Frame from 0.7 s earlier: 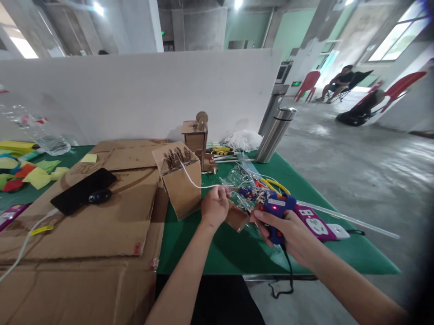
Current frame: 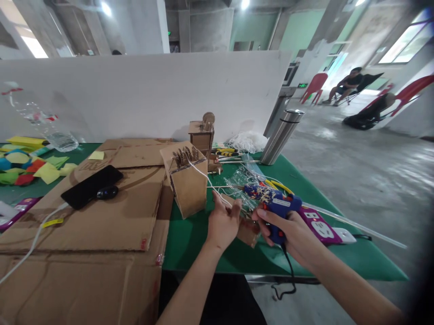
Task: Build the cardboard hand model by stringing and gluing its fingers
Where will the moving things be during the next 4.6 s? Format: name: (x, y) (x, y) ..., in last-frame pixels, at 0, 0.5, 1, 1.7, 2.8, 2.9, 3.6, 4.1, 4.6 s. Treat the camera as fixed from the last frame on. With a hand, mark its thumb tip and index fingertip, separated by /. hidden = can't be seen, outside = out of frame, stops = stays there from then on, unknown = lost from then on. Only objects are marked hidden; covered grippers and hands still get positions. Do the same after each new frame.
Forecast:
blue hot glue gun: (277, 206) (263, 192) (233, 171) hidden (248, 204) (247, 204) (236, 205) (233, 211) (228, 216)
small creased cardboard strip: (248, 231) (239, 257) (236, 238) (236, 242) (203, 227) (204, 225) (202, 225) (197, 225) (196, 225)
cardboard hand model with discs and string: (186, 181) (186, 181) (186, 181) (186, 181) (186, 181) (186, 181) (186, 181) (197, 177) (197, 176)
left hand: (238, 200)/(216, 190) (232, 221)/(220, 206) (229, 207)/(214, 194) (230, 211)/(227, 202) (193, 236)/(196, 220) (194, 234)/(196, 220) (194, 232)/(195, 216) (189, 232)/(193, 221) (186, 232)/(184, 222)
right hand: (255, 208)/(255, 219) (243, 197)/(243, 198) (221, 174)/(222, 178) unknown

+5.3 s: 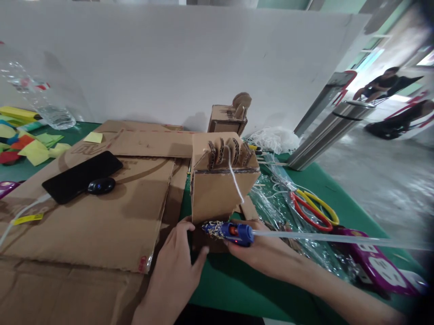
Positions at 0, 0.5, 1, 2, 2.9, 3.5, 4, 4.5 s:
blue hot glue gun: (232, 232) (229, 232) (228, 232) (224, 232) (230, 231) (234, 230) (238, 229) (243, 229)
right hand: (225, 242)/(233, 249) (224, 240)/(226, 245) (227, 241)/(229, 248) (230, 244)/(230, 250) (239, 240)/(236, 248) (242, 241)/(242, 250) (257, 242)/(250, 253) (261, 240)/(254, 250)

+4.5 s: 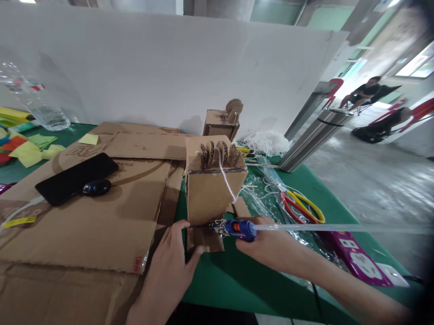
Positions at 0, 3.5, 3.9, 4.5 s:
blue hot glue gun: (236, 229) (338, 189) (332, 189) (323, 190)
right hand: (253, 239)/(246, 249) (320, 174)/(332, 194) unknown

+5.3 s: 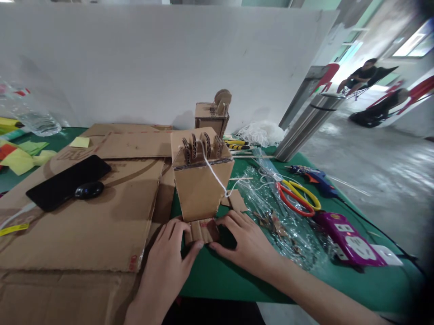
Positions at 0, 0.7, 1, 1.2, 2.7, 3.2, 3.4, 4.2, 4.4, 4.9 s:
cardboard hand model with discs and string: (201, 176) (200, 176) (202, 176) (201, 176) (196, 173) (189, 171) (190, 172) (192, 173) (190, 171) (196, 174)
left hand: (194, 239)/(190, 234) (193, 240)/(195, 231) (192, 241)/(196, 230) (190, 240)/(195, 227) (192, 238)/(192, 224) stops
right hand: (213, 242)/(215, 228) (221, 212)/(213, 208) (221, 213)/(215, 208) (217, 229)/(219, 221) (219, 235)/(214, 226) (220, 226)/(219, 224) (220, 227)/(219, 224) (216, 241)/(213, 201) (212, 240)/(208, 201) (210, 238)/(208, 203)

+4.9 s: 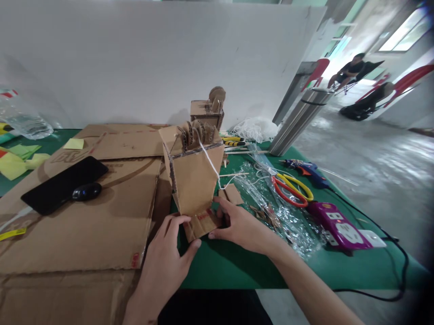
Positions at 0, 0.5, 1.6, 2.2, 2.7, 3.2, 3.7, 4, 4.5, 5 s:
cardboard hand model with discs and string: (193, 172) (187, 171) (186, 170) (182, 166) (183, 166) (184, 166) (183, 167) (181, 167) (185, 168) (186, 168)
right hand: (209, 233)/(206, 199) (210, 234)/(206, 198) (211, 233)/(206, 197) (210, 224)/(201, 224) (203, 226)/(201, 231) (202, 225)/(201, 229) (202, 224)/(201, 229) (211, 223)/(205, 220) (219, 217)/(219, 225) (215, 230)/(211, 205)

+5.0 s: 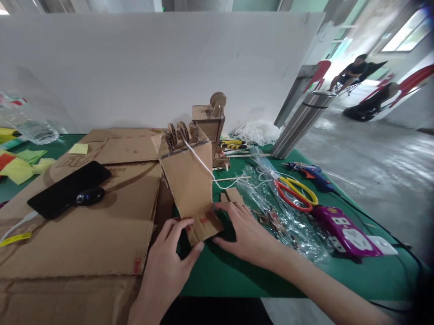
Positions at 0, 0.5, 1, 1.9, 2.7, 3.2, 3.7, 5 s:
cardboard hand model with discs and string: (187, 172) (187, 174) (192, 178) (192, 180) (192, 180) (192, 180) (192, 180) (186, 181)
right hand: (217, 235)/(213, 209) (212, 235)/(208, 203) (209, 240)/(210, 204) (207, 237)/(210, 204) (207, 238)/(209, 203) (208, 237)/(209, 203) (209, 234)/(210, 203) (213, 233)/(213, 201)

